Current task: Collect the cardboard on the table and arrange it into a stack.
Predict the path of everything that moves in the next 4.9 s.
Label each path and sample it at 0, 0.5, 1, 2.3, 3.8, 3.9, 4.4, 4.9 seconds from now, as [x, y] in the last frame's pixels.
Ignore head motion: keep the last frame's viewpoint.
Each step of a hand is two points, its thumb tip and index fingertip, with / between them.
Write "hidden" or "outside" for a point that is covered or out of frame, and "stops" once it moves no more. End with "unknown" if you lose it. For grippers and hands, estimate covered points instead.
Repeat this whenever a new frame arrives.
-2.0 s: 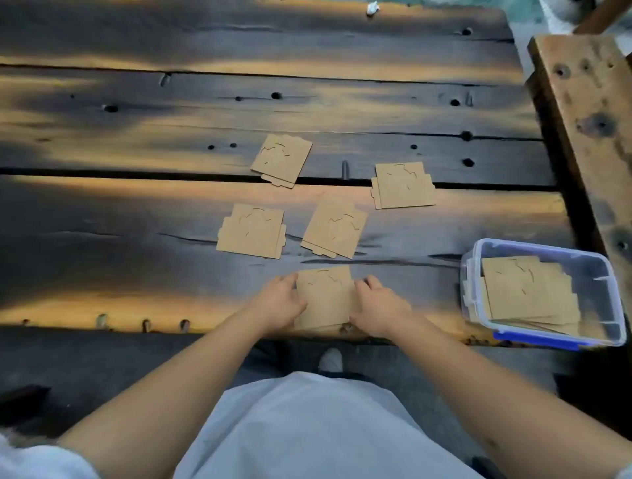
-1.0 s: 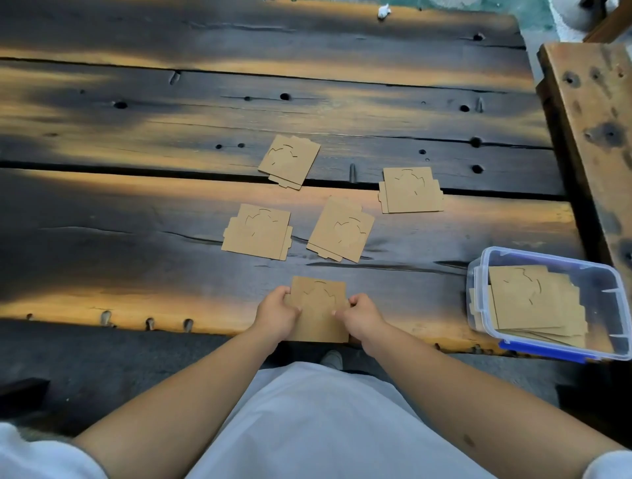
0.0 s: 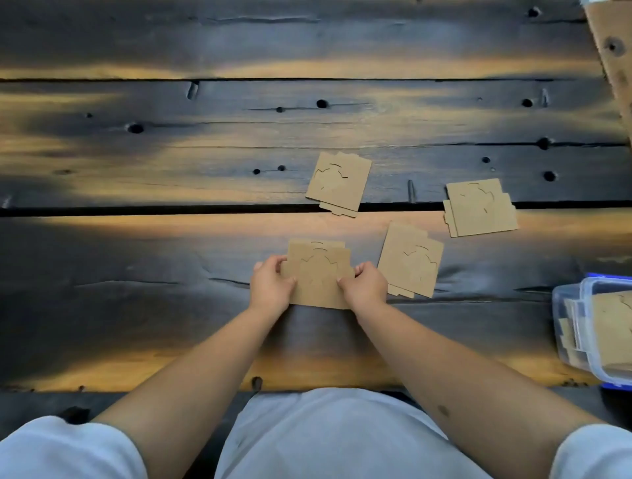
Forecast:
brown cardboard cutout: [319, 277] [316, 275] [350, 280] [483, 209] [419, 268] [417, 264] [407, 253] [373, 230]
left hand: [293, 278]/[287, 260] [288, 273]/[283, 259] [320, 281]/[310, 270] [466, 214]/[457, 200] [383, 260]/[386, 245] [383, 255]/[386, 239] [383, 248]/[375, 231] [352, 229]/[336, 209]
right hand: [342, 278]/[353, 278] [338, 278]/[344, 270] [373, 283]/[378, 273] [512, 209]/[508, 195] [440, 270]/[446, 267] [438, 265]/[444, 263] [423, 253]/[430, 248] [389, 228]/[397, 221]

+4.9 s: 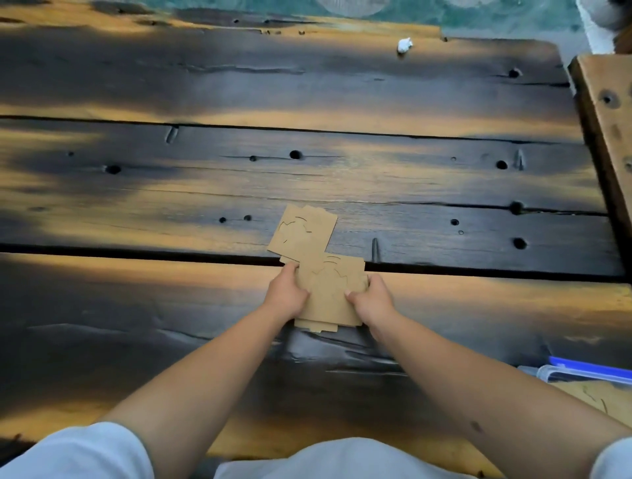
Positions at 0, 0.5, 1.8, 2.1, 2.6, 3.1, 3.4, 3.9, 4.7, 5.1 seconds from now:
brown cardboard cutout: [330, 290] [310, 244] [348, 346] [348, 382] [350, 392] [352, 402] [353, 399] [341, 401] [339, 375] [348, 378]
brown cardboard cutout: [302, 233] hidden hidden hidden hidden hidden hidden [421, 380] [371, 389] [370, 392]
left hand: [309, 288]/[297, 265] [288, 239]/[281, 219] [323, 349]/[324, 331] [322, 389]/[324, 372] [338, 413]/[329, 376] [326, 399]/[329, 371] [328, 396]/[329, 381] [316, 398]/[320, 385] [327, 395]/[328, 385] [327, 397]/[335, 387]
right hand: [346, 290]/[356, 283] [322, 247]/[337, 243] [362, 356]/[377, 319] [364, 390]/[372, 367] [362, 403]/[370, 371] [381, 398]/[375, 389] [383, 392]/[395, 397] [455, 370]/[453, 367] [404, 399]/[416, 389] [404, 405]/[407, 403]

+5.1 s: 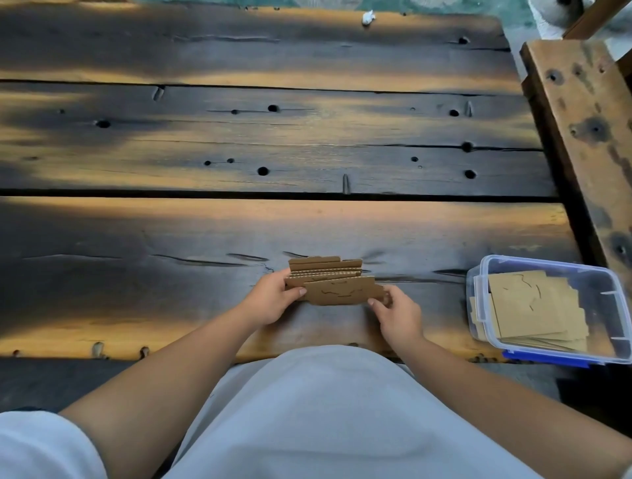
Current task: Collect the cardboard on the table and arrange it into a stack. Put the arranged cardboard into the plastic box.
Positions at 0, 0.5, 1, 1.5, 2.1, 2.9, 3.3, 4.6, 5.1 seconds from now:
brown cardboard cutout: [322, 276] [335, 292] [332, 290] [330, 293] [314, 295] [329, 304] [318, 294] [289, 268] [300, 262]
left hand: [303, 289]/[310, 279] [302, 305]/[320, 290] [315, 299]/[320, 282] [312, 301]/[315, 294] [314, 303]/[294, 287] [309, 306]/[301, 299] [300, 301]/[295, 288] [262, 264]/[259, 263] [274, 260]/[270, 256]
right hand: [372, 298]/[374, 297] [367, 305]/[374, 309] [367, 292]/[350, 275] [385, 262]/[374, 254] [319, 281]/[317, 284] [345, 326]/[359, 288] [342, 304]/[351, 276] [320, 273]/[320, 263] [324, 267]/[331, 260]

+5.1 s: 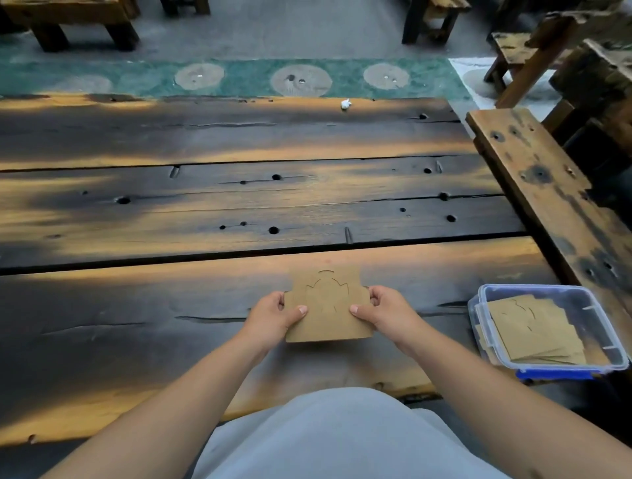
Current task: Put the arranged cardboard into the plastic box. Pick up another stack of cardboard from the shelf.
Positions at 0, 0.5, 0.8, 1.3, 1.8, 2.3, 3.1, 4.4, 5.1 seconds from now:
brown cardboard cutout: [328, 305] [415, 308] [487, 315] [543, 322] [540, 330] [536, 332] [526, 324] stops
left hand: [305, 306]/[301, 303] [394, 306]/[389, 304] [469, 311]/[457, 308] [530, 319]/[503, 302] [521, 326]/[511, 322] [517, 331]/[496, 307] [537, 327]/[520, 295] [520, 335]/[500, 277] outside
right hand: [350, 307]/[353, 301] [438, 311]/[438, 305] [511, 318]/[513, 313] [567, 324]/[562, 320] [563, 332]/[571, 333] [558, 335]/[570, 325] [560, 332]/[562, 305] [526, 333]/[542, 287] outside

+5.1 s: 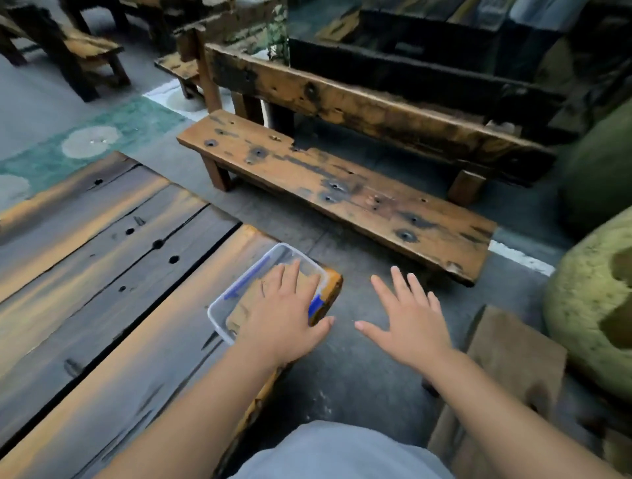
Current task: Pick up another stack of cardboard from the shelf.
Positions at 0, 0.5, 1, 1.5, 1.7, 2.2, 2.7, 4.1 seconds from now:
left hand: [332, 316]/[316, 271] [485, 319]/[475, 273] outside outside outside outside outside unknown
right hand: [357, 321]/[373, 274] [509, 333]/[538, 297] outside outside outside outside unknown

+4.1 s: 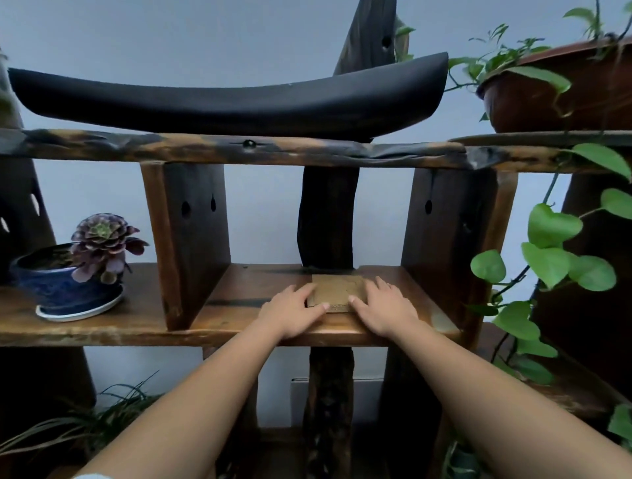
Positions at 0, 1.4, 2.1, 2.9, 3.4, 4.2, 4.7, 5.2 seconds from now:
stack of brown cardboard cutouts: [336, 292] [325, 275] [323, 276] [321, 276] [311, 299] [328, 457] outside outside
left hand: [328, 303]/[313, 282] [307, 292]/[294, 252] [306, 279]/[291, 251] [304, 282]/[293, 274] [290, 304]/[277, 287] outside/[291, 449] outside outside
right hand: [350, 296]/[365, 284] [338, 284]/[353, 254] [336, 280]/[352, 258] [332, 285]/[345, 276] [330, 309]/[339, 292] [354, 478]/[361, 442] outside outside

